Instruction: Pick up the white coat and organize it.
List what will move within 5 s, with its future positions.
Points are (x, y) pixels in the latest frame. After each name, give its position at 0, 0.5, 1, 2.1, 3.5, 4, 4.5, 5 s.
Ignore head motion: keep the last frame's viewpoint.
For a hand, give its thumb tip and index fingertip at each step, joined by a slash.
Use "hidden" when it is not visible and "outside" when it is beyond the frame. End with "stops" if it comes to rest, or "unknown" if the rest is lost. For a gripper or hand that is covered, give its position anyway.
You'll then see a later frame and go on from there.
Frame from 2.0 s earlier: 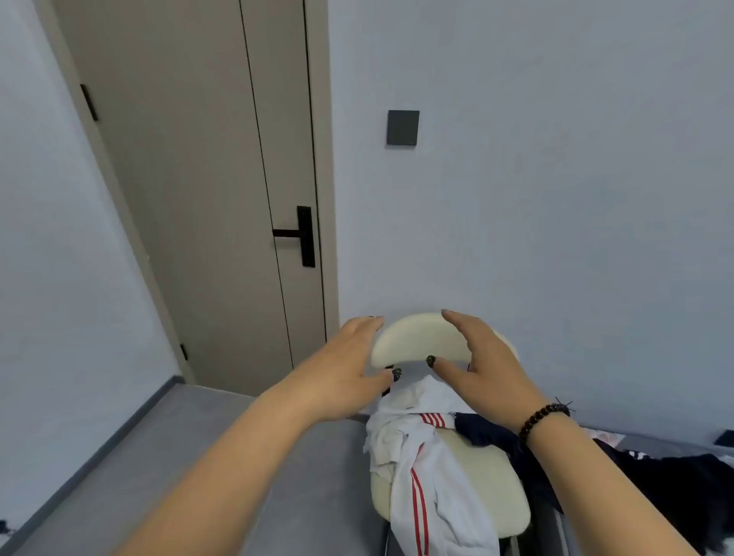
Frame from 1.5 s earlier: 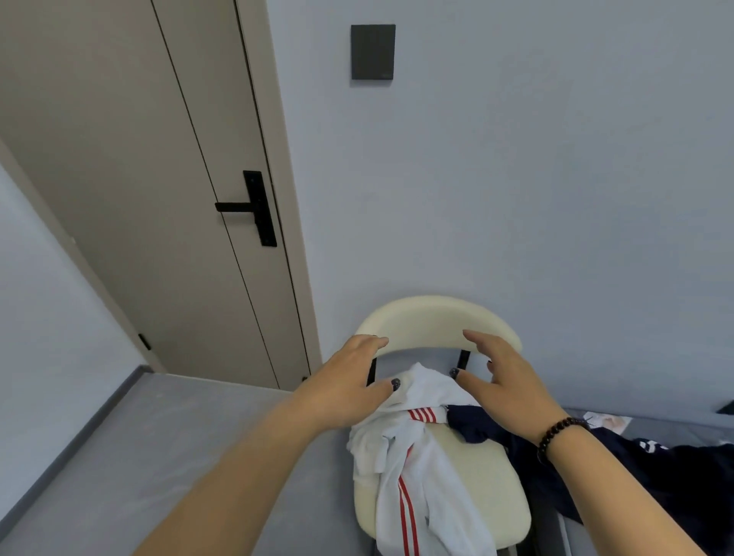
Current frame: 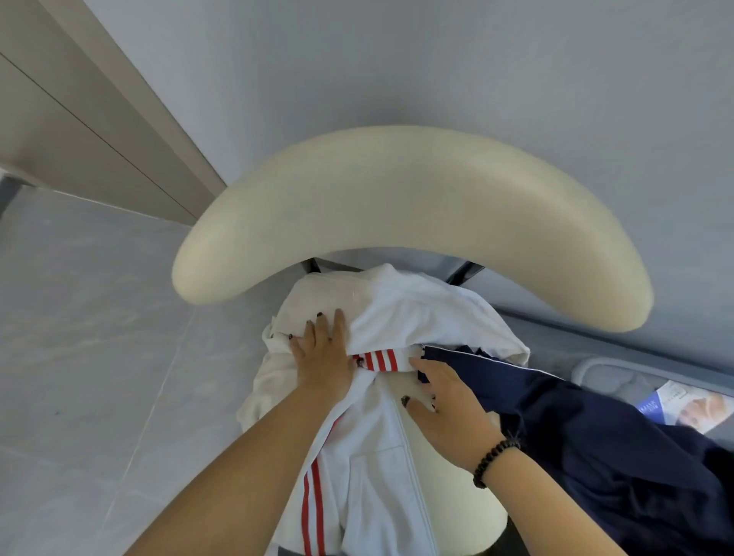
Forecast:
white coat with red stripes: (361, 384) (361, 408) outside hidden hidden hidden hidden hidden
left hand: (351, 354)/(333, 308) (330, 298)/(336, 314) unknown
right hand: (405, 394)/(410, 354) (424, 436)/(418, 380) outside/(365, 393) unknown

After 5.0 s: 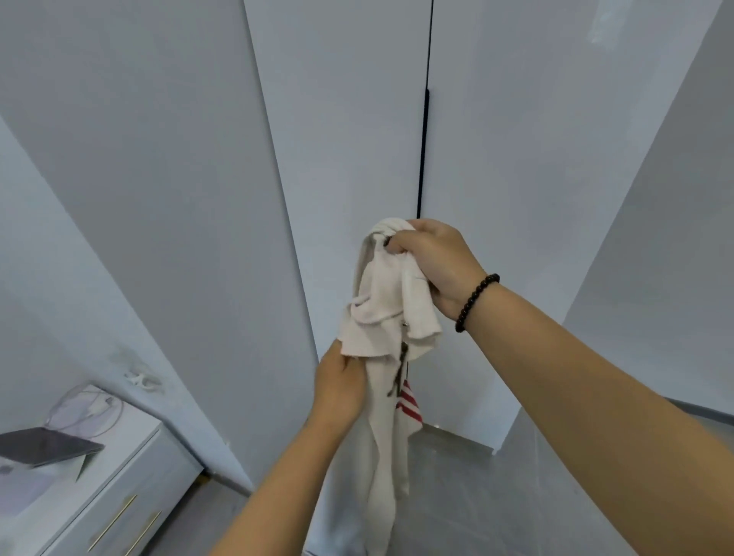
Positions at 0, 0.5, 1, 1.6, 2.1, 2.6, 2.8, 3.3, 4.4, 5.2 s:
white coat with red stripes: (385, 355) (401, 287) (419, 302) (393, 258) (384, 268) (378, 300) (383, 311) (406, 290) (480, 295) (519, 295)
left hand: (357, 339)/(377, 339) (380, 172)/(381, 173) (390, 233)/(402, 238) (395, 234)/(397, 230) (409, 188)/(416, 187) (365, 244)/(388, 254) (398, 288)/(399, 265) (369, 278)/(350, 272) (438, 265)/(440, 285) (508, 274)/(508, 267)
right hand: (388, 245)/(385, 233) (396, 343)/(425, 289) (436, 227)/(427, 226) (411, 147)/(404, 146) (416, 241)/(410, 190) (406, 222)/(406, 219) (399, 228)/(398, 226) (422, 196)/(407, 205) (565, 164)/(578, 208) (503, 191)/(532, 211)

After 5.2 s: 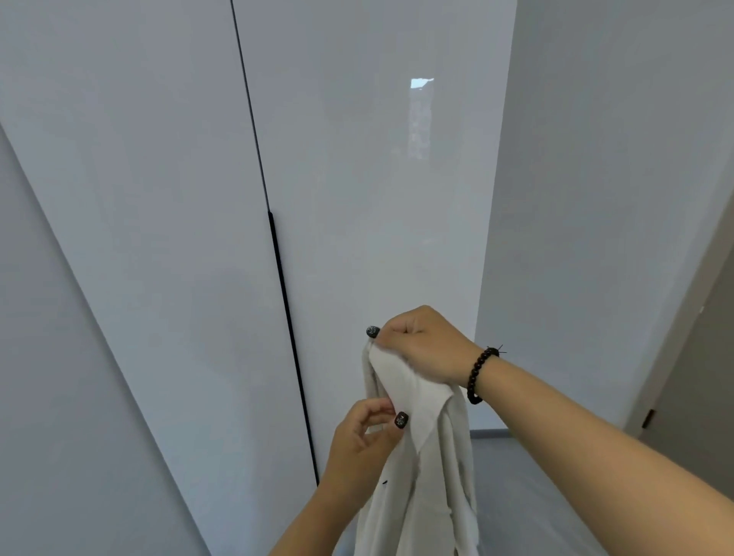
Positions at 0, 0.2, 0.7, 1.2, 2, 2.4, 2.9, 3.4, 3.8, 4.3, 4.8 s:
white coat with red stripes: (422, 459) (432, 466) (456, 459) (415, 467) (365, 469) (369, 452) (387, 433) (365, 441) (310, 441) (220, 428) (187, 403)
left hand: (402, 421)/(400, 410) (407, 421)/(404, 430) (427, 390)/(413, 411) (366, 461)/(346, 476) (321, 415)/(311, 402) (283, 447)/(275, 442) (278, 412)/(273, 425) (336, 360)/(329, 363) (289, 360)/(276, 366) (206, 358)/(201, 352) (145, 361)/(140, 383)
right hand: (371, 332)/(407, 352) (393, 342)/(434, 355) (422, 338)/(466, 348) (422, 311)/(454, 336) (380, 355)/(401, 362) (386, 342)/(406, 345) (444, 327)/(460, 328) (391, 391)/(406, 385) (347, 394)/(312, 382) (274, 360)/(261, 370) (243, 337)/(220, 343)

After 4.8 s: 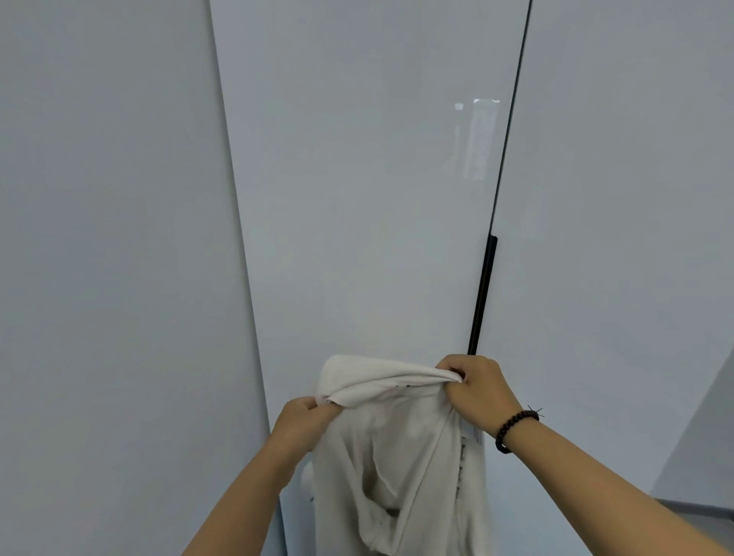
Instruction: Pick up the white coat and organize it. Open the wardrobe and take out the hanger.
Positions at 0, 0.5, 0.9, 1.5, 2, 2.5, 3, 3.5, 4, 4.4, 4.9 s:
white coat with red stripes: (399, 459) (371, 453) (346, 459) (343, 543) outside outside outside (593, 552) (489, 448) (500, 406) (520, 390)
glossy white wardrobe door with black handle: (614, 281) (614, 281) (601, 326) (622, 352) (714, 399) outside outside outside stops
blue wire hanger: hidden hidden hidden hidden hidden (590, 334) (590, 334) (590, 334) (590, 334) (582, 328) (575, 339)
left hand: (344, 396)/(332, 421) (361, 357)/(377, 365) (365, 376)/(366, 381) (371, 420)/(375, 420) outside outside outside (631, 469)/(607, 453) (520, 397)/(513, 391) (515, 368)/(506, 364) (514, 349)/(504, 347)
right hand: (457, 384)/(436, 389) (433, 388)/(418, 381) (470, 344)/(478, 332) (494, 392)/(498, 372) (659, 536)/(675, 523) outside outside (669, 481)/(713, 428) (589, 387)/(613, 361) (586, 326)/(599, 315) (579, 298)/(578, 307)

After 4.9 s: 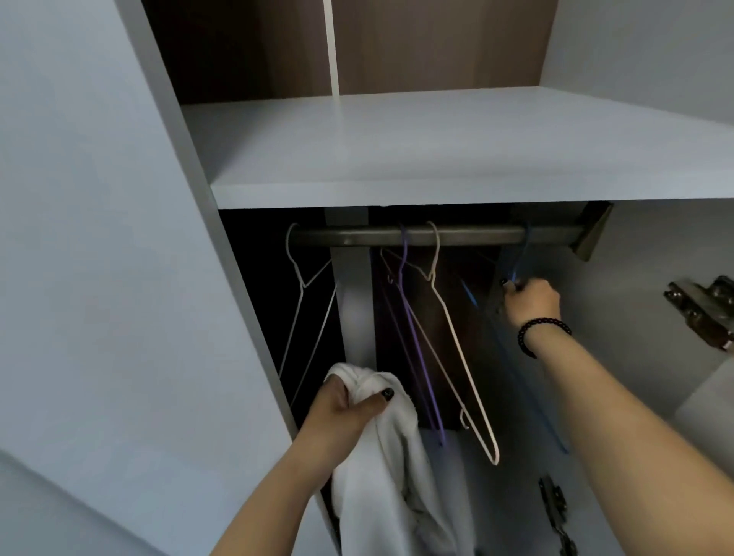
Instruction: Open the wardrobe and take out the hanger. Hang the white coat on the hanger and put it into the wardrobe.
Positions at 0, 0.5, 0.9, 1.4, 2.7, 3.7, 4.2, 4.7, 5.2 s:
white coat with red stripes: (384, 470) (374, 536) outside outside hidden hidden hidden hidden hidden
blue wire hanger: (514, 327) (535, 338) (577, 511) outside hidden hidden hidden hidden hidden
left hand: (384, 396)/(376, 386) (385, 462)/(364, 419) outside outside unknown
right hand: (511, 282)/(512, 292) (540, 288)/(539, 293) (631, 508)/outside unknown

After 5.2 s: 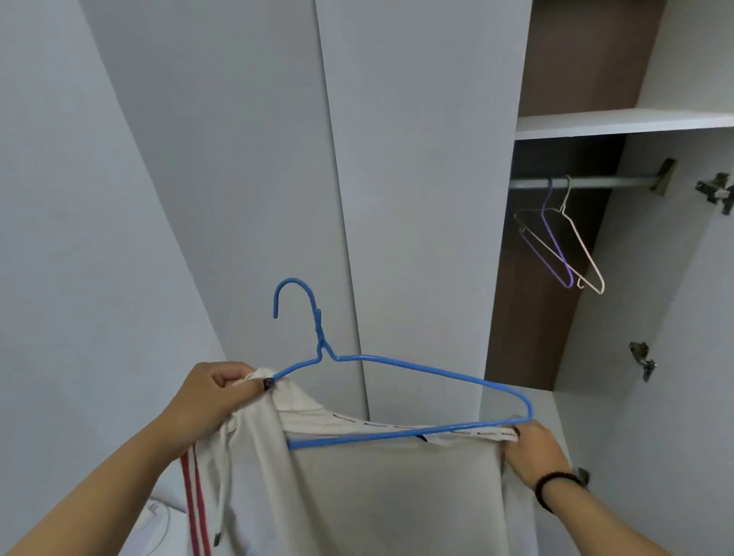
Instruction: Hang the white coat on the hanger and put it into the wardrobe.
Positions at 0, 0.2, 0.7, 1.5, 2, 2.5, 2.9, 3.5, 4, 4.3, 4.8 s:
white coat with red stripes: (361, 487) (371, 488) (420, 476) (509, 465) (551, 421) (594, 427) (639, 474) (716, 485) outside (712, 462) (594, 372)
blue wire hanger: (333, 395) (336, 398) (390, 398) (533, 406) (531, 335) (586, 335) (625, 374) (694, 417) outside (713, 399) (605, 335)
left hand: (268, 382)/(261, 395) (280, 384)/(253, 403) (341, 385)/(298, 408) (468, 378)/(447, 402) (479, 331)/(441, 363) (521, 314)/(485, 331) (561, 339)/(513, 326) (662, 374)/(632, 316) (599, 345)/(613, 377) (669, 375)/(638, 356) (597, 338)/(564, 295)
right hand: (510, 440)/(504, 445) (515, 417)/(517, 428) (524, 346)/(535, 364) (576, 336)/(590, 353) (591, 324)/(619, 304) (661, 270)/(683, 305) (684, 371)/(679, 360) (724, 396)/outside outside outside (630, 318)/(644, 338)

